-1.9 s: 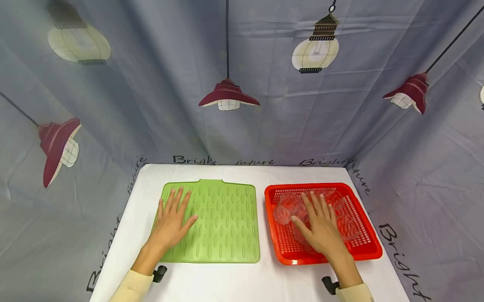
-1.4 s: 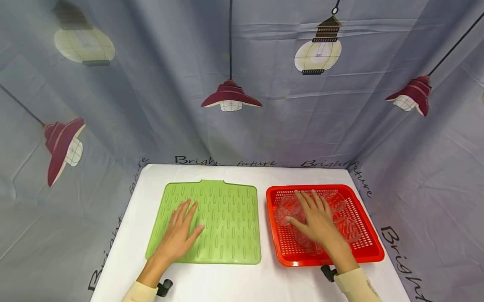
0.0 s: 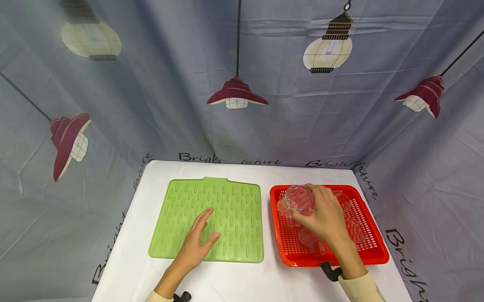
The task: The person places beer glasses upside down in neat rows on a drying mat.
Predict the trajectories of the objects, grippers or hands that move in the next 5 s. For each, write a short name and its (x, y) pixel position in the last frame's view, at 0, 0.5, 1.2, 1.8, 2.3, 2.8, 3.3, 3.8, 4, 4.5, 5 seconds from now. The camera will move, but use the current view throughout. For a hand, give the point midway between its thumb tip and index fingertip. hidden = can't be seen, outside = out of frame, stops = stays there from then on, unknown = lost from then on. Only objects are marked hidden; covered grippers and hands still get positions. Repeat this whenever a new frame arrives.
clear glass beer mug: (296, 201) (272, 211) (248, 222) (248, 224) (246, 228) (241, 230) (241, 232) (239, 227) (228, 214) (193, 187) (188, 182)
left hand: (222, 220) (241, 223) (248, 228) (245, 230) (234, 229) (236, 224) (240, 224) (241, 220) (232, 209) (199, 179) (194, 175)
right hand: (305, 199) (284, 206) (261, 217) (265, 220) (268, 227) (259, 238) (255, 241) (258, 235) (262, 232) (275, 233) (278, 235)

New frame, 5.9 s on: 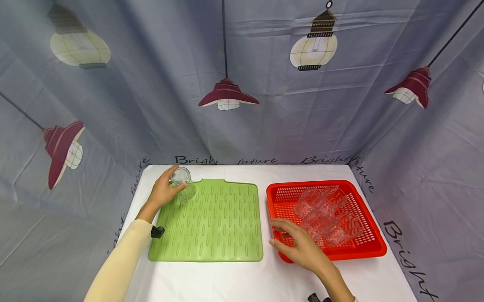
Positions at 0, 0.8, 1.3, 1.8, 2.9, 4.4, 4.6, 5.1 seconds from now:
clear glass beer mug: (309, 202) (309, 202) (309, 202) (309, 202) (306, 203) (303, 192) (296, 198) (285, 211)
left hand: (188, 174) (190, 197) (206, 221) (208, 219) (208, 224) (212, 224) stops
right hand: (275, 232) (275, 230) (279, 228) (291, 216) (314, 194) (312, 186) (305, 191) (292, 205)

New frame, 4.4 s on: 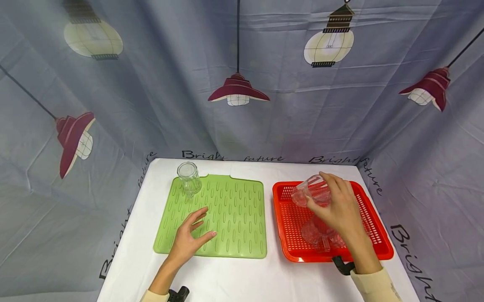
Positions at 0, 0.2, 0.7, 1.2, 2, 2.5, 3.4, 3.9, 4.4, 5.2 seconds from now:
clear glass beer mug: (311, 192) (304, 198) (292, 211) (282, 211) (251, 230) (251, 232) (247, 238) (240, 222) (222, 182) (221, 181)
left hand: (217, 220) (219, 220) (221, 221) (235, 223) (256, 236) (247, 235) (241, 232) (237, 216) (228, 176) (227, 174)
right hand: (320, 186) (313, 191) (299, 205) (289, 207) (261, 223) (272, 228) (264, 245) (270, 231) (284, 232) (292, 233)

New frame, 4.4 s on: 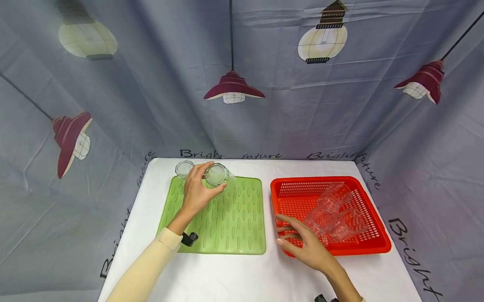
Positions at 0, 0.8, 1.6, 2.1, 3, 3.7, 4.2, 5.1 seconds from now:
left hand: (225, 174) (225, 172) (227, 168) (228, 168) (220, 184) (217, 215) (217, 214) (219, 218)
right hand: (282, 228) (290, 229) (291, 231) (291, 232) (289, 231) (287, 231) (291, 229) (326, 214)

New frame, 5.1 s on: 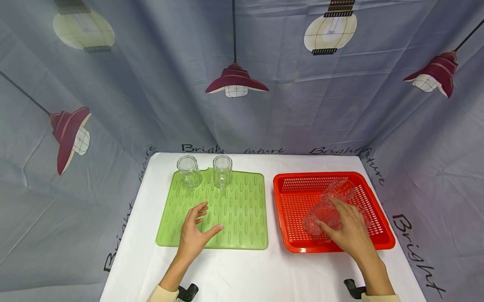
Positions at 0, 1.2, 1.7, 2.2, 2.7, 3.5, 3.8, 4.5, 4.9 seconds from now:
clear glass beer mug: (321, 220) (320, 214) (313, 210) (286, 214) (260, 223) (256, 228) (257, 230) (249, 230) (249, 226)
left hand: (221, 214) (222, 216) (225, 216) (237, 221) (252, 228) (252, 232) (248, 232) (245, 225) (246, 220)
right hand: (329, 211) (329, 210) (319, 209) (292, 212) (271, 218) (276, 220) (284, 226) (267, 238) (269, 234)

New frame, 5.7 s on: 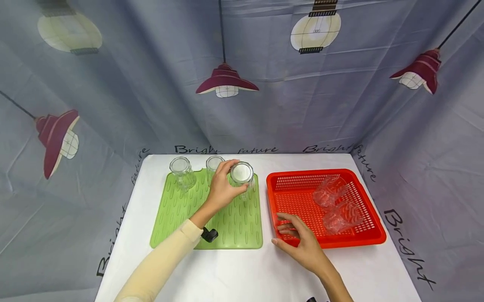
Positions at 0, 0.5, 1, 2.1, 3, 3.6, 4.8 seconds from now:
left hand: (250, 174) (255, 171) (253, 165) (243, 177) (214, 218) (217, 220) (217, 222)
right hand: (281, 228) (285, 231) (286, 232) (286, 231) (284, 231) (322, 212) (354, 209)

